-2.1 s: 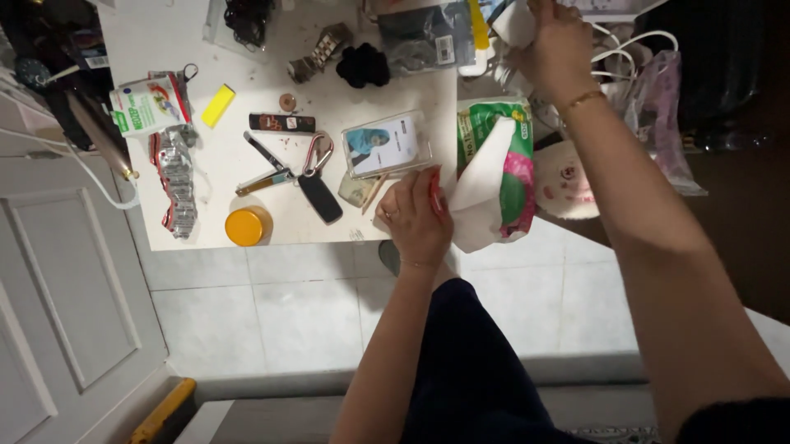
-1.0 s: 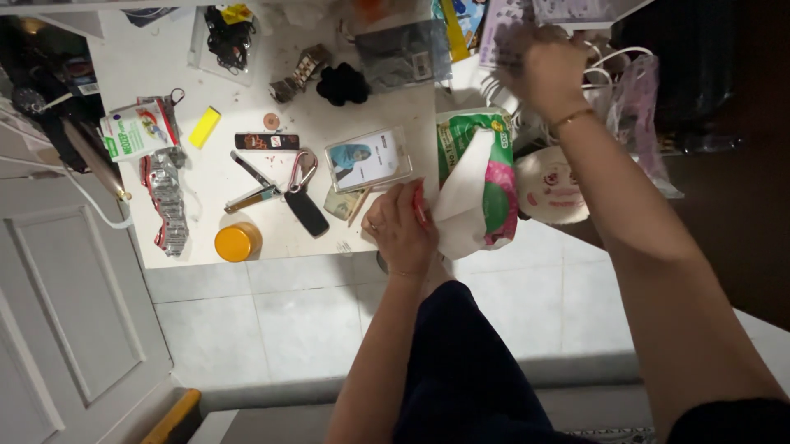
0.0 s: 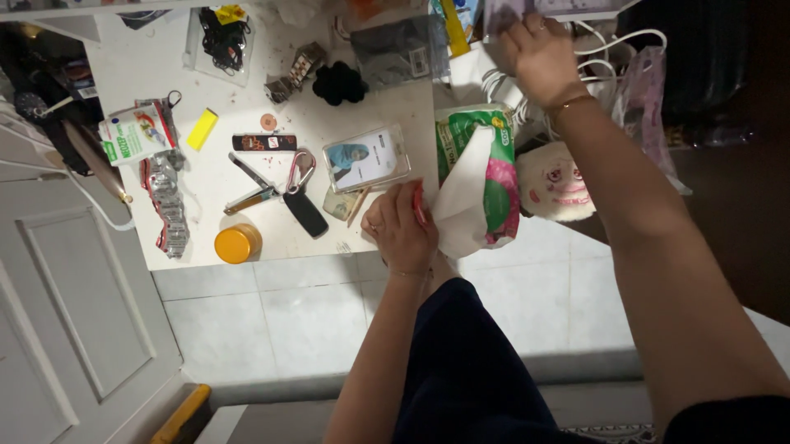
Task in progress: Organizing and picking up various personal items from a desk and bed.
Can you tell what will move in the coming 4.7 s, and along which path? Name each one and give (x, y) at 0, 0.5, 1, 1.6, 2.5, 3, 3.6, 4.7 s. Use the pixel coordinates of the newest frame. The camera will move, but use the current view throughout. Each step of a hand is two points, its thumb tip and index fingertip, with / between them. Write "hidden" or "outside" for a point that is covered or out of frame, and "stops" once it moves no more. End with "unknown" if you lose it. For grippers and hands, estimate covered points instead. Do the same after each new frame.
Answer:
cream plush pouch with pink face: (554, 183) (554, 183) (554, 183) (554, 183) (554, 183) (554, 183) (554, 183) (579, 118)
flat lilac box: (504, 17) (483, 16) (492, 16) (490, 19) (505, 21) stops
right hand: (517, 56)/(510, 37) (498, 43)/(487, 19) unknown

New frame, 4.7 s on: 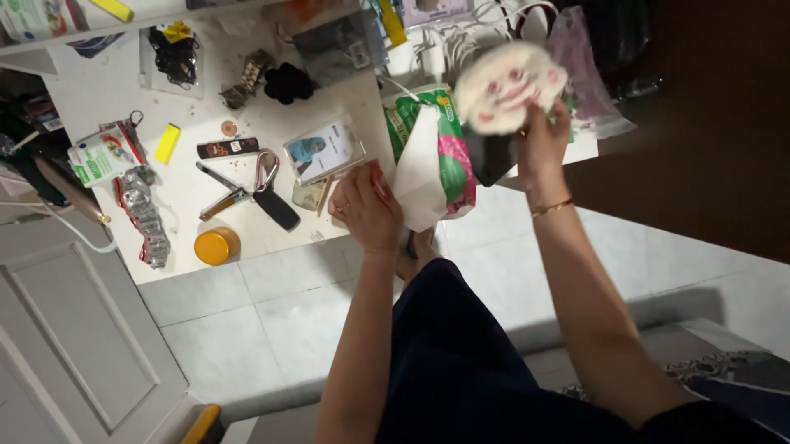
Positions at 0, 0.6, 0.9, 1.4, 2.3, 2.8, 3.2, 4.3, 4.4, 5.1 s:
red snack packet: (379, 184) (380, 185) (379, 185) (380, 188) (381, 188) (385, 190) (381, 189) (344, 300) (340, 309) (266, 384)
cream plush pouch with pink face: (509, 88) (492, 149) (497, 140) stops
clear plastic bag with pink item: (583, 74) (583, 74) (583, 74) (610, 72) (587, 67) (557, 90) (560, 90) (549, 65) stops
small green and white packet: (566, 137) (566, 137) (566, 137) (549, 114) (556, 117) (536, 152) stops
left hand: (382, 179)/(373, 162) (381, 179)/(372, 164) (382, 182)/(370, 165) (382, 182)/(373, 167) (383, 185)/(373, 167) (384, 186)/(373, 168) (383, 191)/(365, 171) (331, 299)/(349, 285) (331, 305)/(350, 295) (258, 382)/(246, 363)
right hand: (536, 104)/(543, 95) (477, 158)/(514, 123) (485, 139)/(507, 123) (561, 131)/(552, 107) (543, 136)/(570, 121) (574, 154)/(569, 151) (578, 139)/(568, 144) (385, 296)/(379, 268) (380, 307)/(373, 277) (326, 326)/(320, 311)

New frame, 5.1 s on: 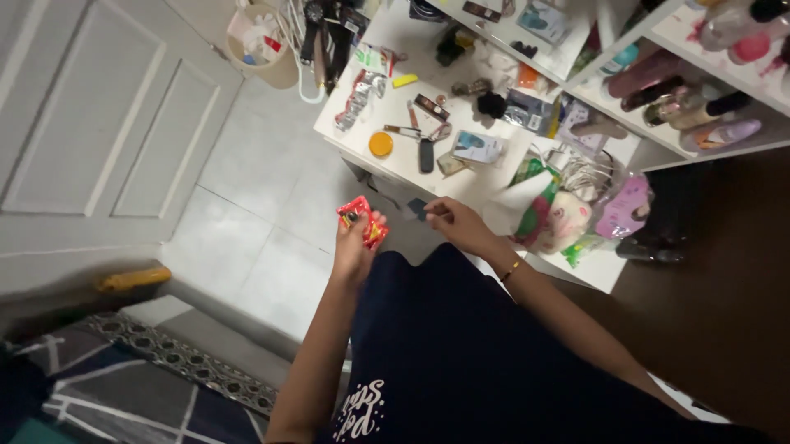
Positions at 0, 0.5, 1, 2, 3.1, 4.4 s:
red snack packet: (363, 222) (316, 178) (327, 147) (329, 133) (328, 204) (281, 206)
silver nail clipper: (401, 131) (397, 131) (385, 135) (370, 154) (354, 234) (359, 211)
slim dark metal clipper: (412, 116) (398, 114) (380, 111) (371, 130) (345, 225) (323, 202)
left hand: (365, 215)/(362, 202) (316, 164)/(321, 151) (330, 125)/(340, 133) (339, 144)/(349, 134) (330, 220)/(330, 216) (292, 211)/(293, 199)
right hand: (430, 215)/(428, 208) (393, 132)/(396, 114) (366, 125)/(371, 119) (365, 125)/(367, 122) (344, 222)/(344, 228) (340, 191)/(332, 198)

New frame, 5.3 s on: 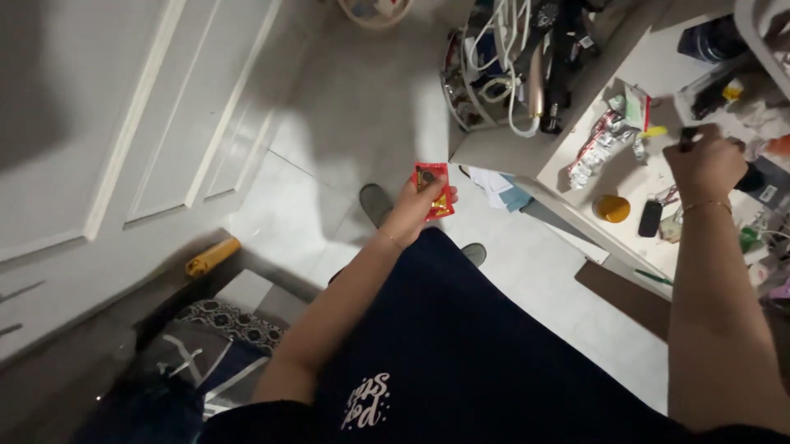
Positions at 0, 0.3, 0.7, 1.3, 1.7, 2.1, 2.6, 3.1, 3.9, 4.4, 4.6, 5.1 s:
red snack packet: (432, 190) (426, 172) (421, 160) (452, 150) (516, 176) (565, 205) (582, 217) (591, 217) (577, 213) (577, 218) (581, 220) (591, 229)
black and red lighter: (689, 138) (544, 175) (487, 126) hidden hidden hidden hidden hidden hidden hidden hidden hidden
small jar with orange lid: (612, 208) (612, 208) (612, 208) (612, 208) (612, 208) (624, 216) (621, 218) (578, 216) (559, 211) (556, 218) (559, 219) (568, 226)
black key fob with carabiner: (653, 212) (653, 212) (653, 212) (653, 212) (653, 212) (653, 212) (653, 212) (694, 214) (666, 205) stops
ID card in clear holder: (715, 221) (715, 221) (715, 221) (715, 221) (715, 221) (715, 221) (715, 221) (715, 221) (715, 221) (715, 214) (759, 221) (662, 216)
left hand: (440, 178)/(442, 176) (434, 160)/(438, 160) (427, 146)/(430, 148) (460, 141)/(464, 143) (527, 166)/(531, 167) (579, 195)/(580, 196) (604, 219)/(591, 202) (623, 224)/(605, 204) (607, 220)/(593, 206) (604, 226)/(589, 208) (608, 229)/(593, 211) (618, 237)/(604, 218)
right hand: (664, 154)/(685, 143) (558, 137)/(550, 146) (489, 107)/(487, 109) (482, 130)/(477, 128) (579, 182)/(570, 169) (634, 234)/(672, 212) (646, 234)/(676, 216) (673, 233)/(699, 219) (663, 210)/(678, 208) (733, 230)/(719, 235) (771, 238)/(750, 238) (685, 217)/(683, 220)

